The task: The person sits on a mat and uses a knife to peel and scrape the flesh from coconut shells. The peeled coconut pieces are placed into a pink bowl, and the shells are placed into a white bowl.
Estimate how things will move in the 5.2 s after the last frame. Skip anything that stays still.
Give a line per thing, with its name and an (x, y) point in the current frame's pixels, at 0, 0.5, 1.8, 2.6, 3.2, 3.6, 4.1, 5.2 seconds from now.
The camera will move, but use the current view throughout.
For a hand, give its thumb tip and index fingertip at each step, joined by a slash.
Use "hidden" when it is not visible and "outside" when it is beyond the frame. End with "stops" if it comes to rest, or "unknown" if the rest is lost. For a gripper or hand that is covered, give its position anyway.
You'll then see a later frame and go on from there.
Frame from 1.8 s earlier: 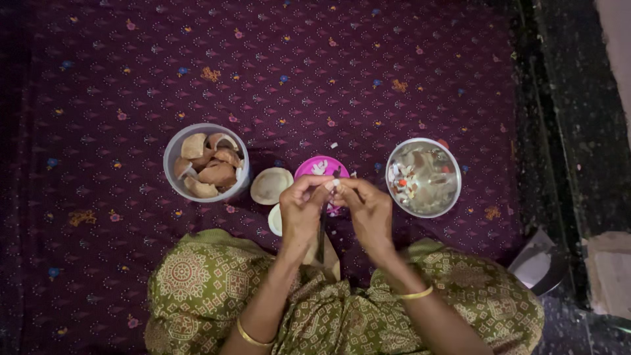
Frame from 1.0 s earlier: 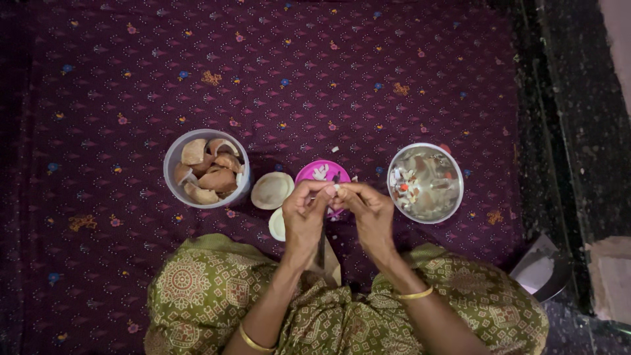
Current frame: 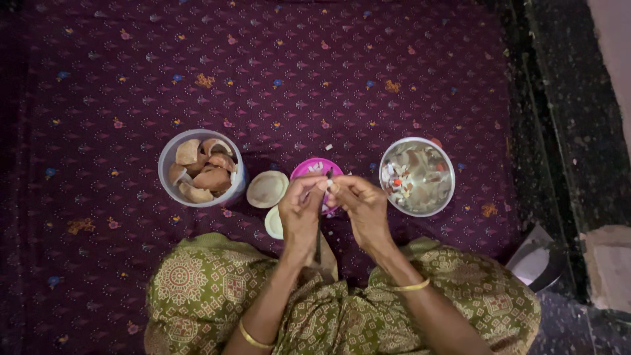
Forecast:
white coconut half: (276, 223) (276, 223) (276, 223) (276, 223) (291, 229) (319, 209) (309, 211) (341, 245)
left hand: (324, 186)/(326, 182) (325, 192)/(325, 180) (318, 192)/(320, 186) (274, 182)/(271, 166) (291, 211)/(289, 217) (306, 210)/(300, 204) (289, 185)/(315, 192) (340, 222)/(379, 224)
right hand: (335, 189)/(331, 183) (335, 190)/(334, 180) (335, 193)/(330, 189) (346, 190)/(336, 190) (340, 197)/(334, 197) (350, 182)/(338, 199) (346, 191)/(337, 206) (358, 202)/(316, 237)

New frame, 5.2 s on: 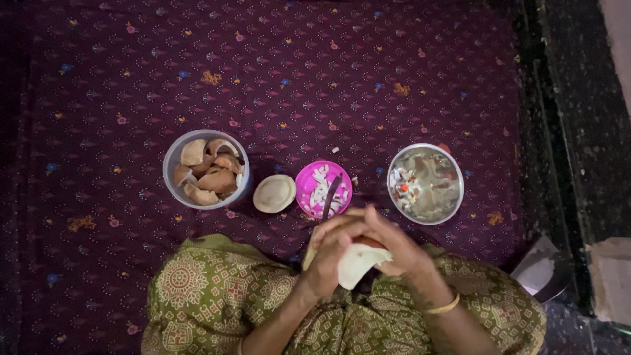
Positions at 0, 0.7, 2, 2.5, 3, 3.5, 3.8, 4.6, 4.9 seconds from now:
white coconut half: (359, 262) (350, 257) (307, 221) (279, 234) stops
white coconut wedge: hidden hidden (361, 219) (338, 205) (331, 198) (332, 196) (326, 189) (321, 183) (326, 194)
left hand: (350, 232)/(389, 233) (354, 220)/(370, 216) (301, 217)/(297, 207) (325, 207)/(331, 195) (324, 187)/(326, 197) (323, 175)/(320, 180) (317, 175)/(320, 183) (311, 170)/(323, 176) (319, 179)/(327, 180)
right hand: (370, 212)/(325, 246) (361, 200)/(316, 216) (360, 210)/(350, 215) (344, 206)/(341, 196) (339, 208)/(338, 194) (334, 200)/(336, 192) (327, 197)/(332, 194) (320, 197)/(335, 190) (335, 210)/(342, 184)

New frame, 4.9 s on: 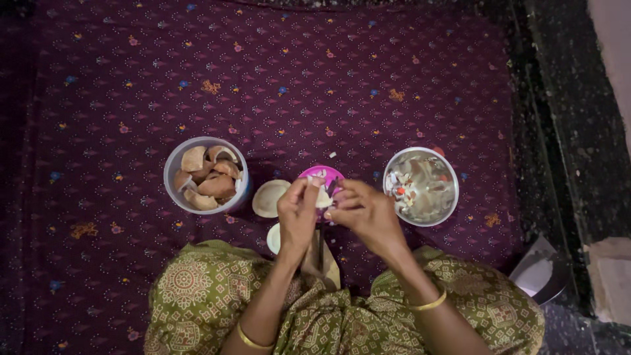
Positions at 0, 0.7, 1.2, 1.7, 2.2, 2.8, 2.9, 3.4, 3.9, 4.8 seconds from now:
white coconut wedge: (322, 197) (330, 206) (333, 189) (326, 194) (320, 190) (334, 195) (328, 191) (330, 195) (314, 206) (324, 197)
left hand: (315, 182)/(324, 184) (323, 197)/(328, 199) (326, 180)/(325, 177) (317, 182)/(319, 188) (307, 174)/(314, 174) (323, 187)/(330, 180) (316, 185)/(326, 186) (320, 186)/(329, 176) (317, 198)/(318, 196) (316, 194)/(322, 187)
right hand: (331, 212)/(338, 187) (340, 205)/(340, 203) (339, 200)/(336, 190) (331, 204)/(335, 176) (325, 199)/(329, 190) (335, 200)/(335, 194) (330, 199)/(338, 203) (334, 209)/(341, 174) (333, 210)/(328, 195) (330, 218)/(338, 197)

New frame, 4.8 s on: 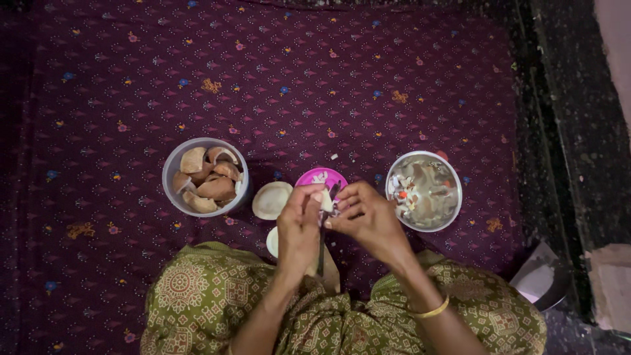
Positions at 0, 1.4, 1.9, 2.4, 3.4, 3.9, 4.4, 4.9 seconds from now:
white coconut wedge: (325, 200) (322, 195) (338, 199) (323, 199) (333, 195) (325, 195) (322, 194) (334, 201)
left hand: (318, 198)/(323, 191) (318, 187)/(320, 180) (332, 197)/(334, 180) (311, 192)/(318, 186) (326, 198)/(328, 181) (320, 189)/(328, 189) (315, 194)/(326, 188) (332, 211)/(332, 189)
right hand: (331, 223)/(339, 201) (329, 201)/(332, 199) (340, 210)/(335, 191) (323, 206)/(334, 203) (335, 202)/(334, 194) (327, 200)/(338, 200) (341, 207)/(346, 176) (346, 205)/(342, 191)

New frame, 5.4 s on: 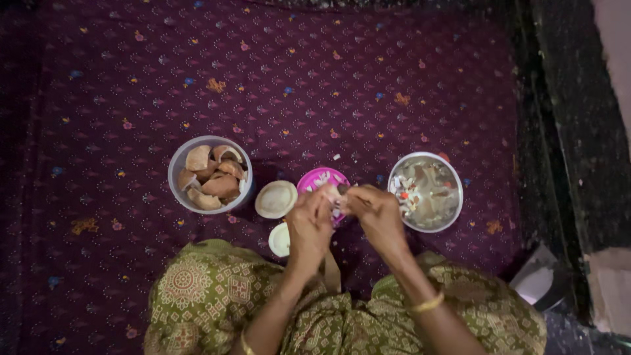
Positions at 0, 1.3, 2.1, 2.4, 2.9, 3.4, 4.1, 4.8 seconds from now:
white coconut wedge: (332, 194) (336, 202) (333, 213) (336, 209) (334, 207) (338, 203) (325, 207) (331, 204)
left hand: (322, 203)/(328, 188) (326, 201)/(332, 190) (328, 223)/(331, 204) (331, 214)/(335, 197) (327, 211)/(333, 196) (331, 195)/(335, 195) (317, 192)/(321, 200) (326, 209)/(325, 196)
right hand: (348, 202)/(341, 199) (352, 202)/(342, 196) (337, 229)/(340, 201) (336, 220)/(337, 200) (347, 209)/(341, 197) (352, 204)/(343, 197) (339, 212)/(334, 209) (347, 208)/(341, 202)

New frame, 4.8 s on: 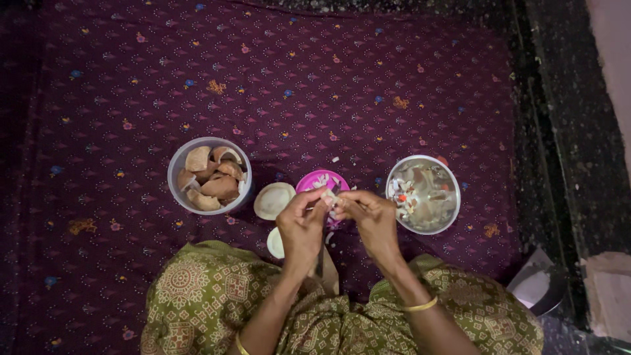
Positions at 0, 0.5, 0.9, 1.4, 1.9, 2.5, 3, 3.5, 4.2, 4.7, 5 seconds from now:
white coconut wedge: (329, 198) (324, 199) (335, 199) (334, 196) (323, 198) (336, 200) (335, 198) (333, 205) (337, 195) (327, 204) (326, 213)
right hand: (345, 202)/(340, 197) (348, 203)/(340, 191) (347, 201)/(344, 192) (345, 199)/(342, 190) (341, 201)/(336, 192) (347, 203)/(344, 192) (344, 203)/(343, 191) (345, 210)/(343, 190) (348, 199)/(345, 188) (339, 207)/(334, 203) (336, 212)/(332, 205)

